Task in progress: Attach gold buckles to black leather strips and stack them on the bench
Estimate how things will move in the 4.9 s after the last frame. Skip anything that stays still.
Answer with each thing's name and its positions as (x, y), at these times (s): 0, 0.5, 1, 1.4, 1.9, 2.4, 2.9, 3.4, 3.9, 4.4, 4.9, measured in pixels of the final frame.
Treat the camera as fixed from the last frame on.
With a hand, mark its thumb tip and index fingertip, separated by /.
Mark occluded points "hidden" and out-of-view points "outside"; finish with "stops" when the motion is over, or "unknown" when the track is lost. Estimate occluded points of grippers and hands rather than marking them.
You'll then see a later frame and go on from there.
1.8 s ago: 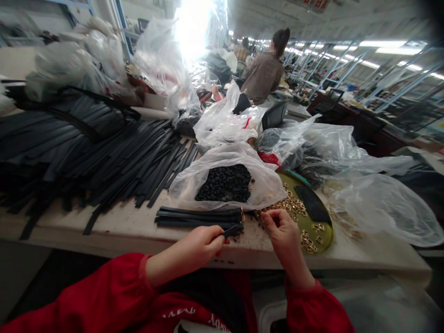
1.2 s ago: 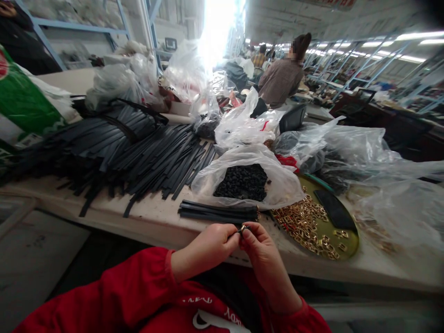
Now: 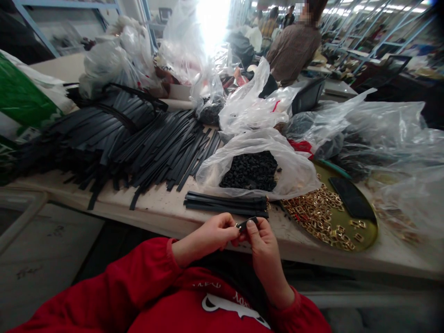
black leather strip: (238, 227) (232, 239) (236, 219) (231, 203) (232, 196) (236, 200) (236, 203) (238, 207) (235, 216) (233, 219) (229, 225)
gold buckle: (241, 226) (240, 238) (241, 219) (236, 202) hidden hidden hidden hidden hidden (235, 220) (238, 228)
small black keeper loop: hidden hidden hidden (258, 176) (254, 187) (247, 200) (242, 204) (242, 206) (242, 214) (239, 219) (239, 236)
left hand: (240, 232)/(236, 232) (242, 244)/(235, 246) (238, 221)/(240, 220) (237, 205)/(238, 209) (235, 196)/(232, 203) (238, 203)/(236, 210) (239, 207)/(239, 213) (236, 210)/(233, 215) (237, 219)/(236, 225) (235, 225)/(240, 217) (237, 228)/(231, 224)
right hand: (249, 222)/(247, 227) (243, 234)/(247, 236) (251, 212)/(246, 220) (260, 179)/(257, 178) (257, 189)/(255, 185) (252, 200)/(250, 197) (241, 208)/(238, 203) (242, 209)/(244, 203) (247, 214)/(241, 210) (245, 217)/(245, 216) (241, 232)/(237, 228)

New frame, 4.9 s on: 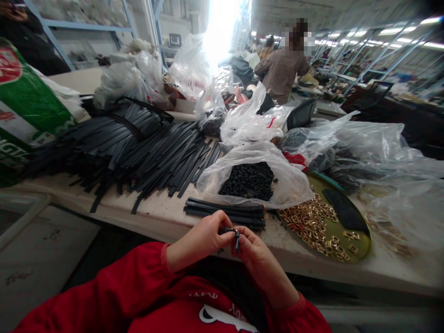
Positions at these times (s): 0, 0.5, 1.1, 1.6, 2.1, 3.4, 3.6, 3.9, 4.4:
black leather strip: (228, 230) (229, 236) (232, 238) (229, 253) (232, 259) (220, 217) (220, 217) (220, 217) hidden
black leather strip: hidden hidden hidden hidden hidden hidden hidden (189, 162) (208, 219)
gold buckle: (237, 233) (238, 232) (248, 234) hidden hidden hidden hidden hidden hidden
small black keeper loop: (237, 240) (233, 238) (236, 238) (231, 253) (234, 258) hidden hidden hidden hidden
left hand: (235, 233)/(230, 230) (235, 240)/(234, 238) (235, 241)/(232, 239) (236, 258)/(236, 257) (234, 265)/(224, 279) (192, 173)/(188, 169) (195, 173)/(191, 169) (192, 171)/(191, 173) (230, 226)/(227, 229)
right hand: (239, 236)/(235, 233) (238, 229)/(244, 239) (240, 233)/(243, 237) (234, 250)/(238, 254) (238, 253)/(233, 252) (253, 220)/(257, 213) (246, 227)/(247, 221) (243, 231)/(242, 225) (243, 210)/(244, 219)

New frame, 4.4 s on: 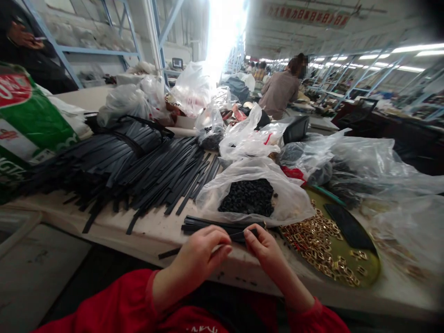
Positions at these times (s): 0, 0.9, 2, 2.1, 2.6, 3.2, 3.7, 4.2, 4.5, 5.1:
black leather strip: (208, 242) (203, 248) (244, 244) (243, 244) (241, 246) (243, 253) (246, 249) (248, 240) (253, 249) (245, 252)
gold buckle: hidden hidden hidden hidden hidden hidden hidden hidden (310, 226) (258, 249)
small black keeper loop: hidden (258, 203) (249, 243) (248, 243) (244, 246) (252, 248) (244, 249) hidden hidden hidden
left hand: (232, 250)/(229, 253) (225, 222)/(230, 220) (243, 248)/(239, 257) (242, 247)/(238, 257) (240, 251)/(241, 263) (241, 258)/(236, 272) (247, 253)/(248, 263) (248, 247)/(247, 250) (251, 254)/(248, 265) (242, 254)/(242, 265)
right hand: (245, 231)/(246, 241) (260, 207)/(257, 205) (251, 247)/(254, 248) (248, 247)/(252, 245) (250, 245)/(245, 244) (252, 248)/(248, 246) (249, 248)/(246, 247) (292, 230)/(289, 229) (311, 224)/(314, 228) (264, 248)/(257, 242)

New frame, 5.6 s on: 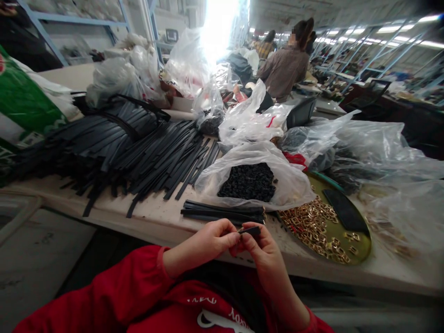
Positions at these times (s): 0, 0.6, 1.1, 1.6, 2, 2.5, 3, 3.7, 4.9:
black leather strip: (241, 233) (238, 235) (240, 236) (236, 240) (238, 219) (238, 205) (237, 222) (224, 229) (233, 256)
gold buckle: (241, 235) (242, 232) (243, 235) (237, 239) hidden hidden hidden (234, 227) hidden
small black keeper loop: hidden hidden hidden hidden hidden (263, 190) (244, 218) (238, 234) (235, 255)
left hand: (243, 236)/(238, 241) (238, 238)/(236, 241) (240, 240)/(238, 246) (242, 245)/(231, 249) (239, 225)/(241, 224) (241, 206)/(239, 211) (241, 224)/(240, 230) (235, 229)/(229, 225) (235, 259)/(243, 257)
right hand: (243, 234)/(242, 230) (249, 230)/(244, 237) (248, 232)/(247, 237) (238, 239)/(243, 240) (257, 203)/(253, 206) (261, 192)/(264, 192) (247, 219)/(247, 216) (240, 230)/(236, 227) (241, 255)/(238, 256)

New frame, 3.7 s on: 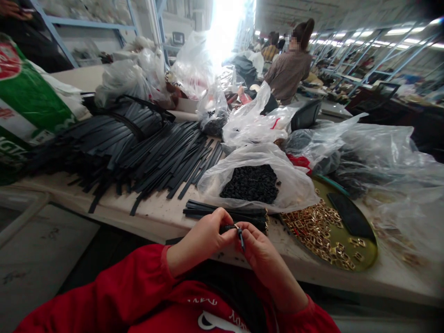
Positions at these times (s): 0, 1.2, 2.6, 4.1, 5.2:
black leather strip: (226, 229) (235, 256) (240, 253) (217, 222) hidden
black leather strip: hidden hidden hidden (190, 177) (207, 233)
gold buckle: (237, 228) hidden (259, 257) hidden hidden
small black keeper loop: (240, 235) (237, 256) (243, 253) hidden hidden
left hand: (237, 230)/(231, 226) (237, 260)/(245, 258) (241, 258)/(232, 272) (197, 178)/(197, 180) (234, 207)/(238, 210)
right hand: (242, 230)/(238, 228) (243, 256)/(239, 257) (249, 252)/(242, 245) (247, 227)/(247, 221) (265, 195)/(266, 193)

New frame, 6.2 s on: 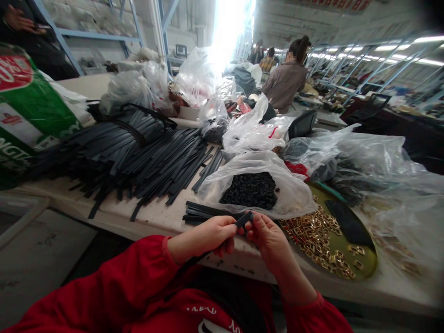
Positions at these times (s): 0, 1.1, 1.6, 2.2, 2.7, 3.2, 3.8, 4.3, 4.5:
black leather strip: (208, 252) (218, 257) (228, 251) (260, 200) (243, 244) (241, 233) (244, 230) (249, 236) (251, 231)
small black keeper loop: (250, 217) (247, 234) (248, 241) (264, 242) hidden hidden hidden hidden hidden
left hand: (237, 230)/(241, 235) (240, 242)/(243, 256) (239, 249)/(236, 262) (258, 250)/(254, 247) (225, 253)/(220, 268) (242, 239)/(243, 228) (245, 232)/(241, 242) (249, 239)/(245, 246) (252, 236)/(249, 241)
right hand: (255, 215)/(249, 214) (248, 227)/(238, 234) (248, 238)/(243, 243) (263, 246)/(258, 242) (264, 230)/(263, 225) (248, 228)/(240, 223) (277, 225)/(275, 226) (304, 220)/(303, 223) (303, 221)/(299, 224)

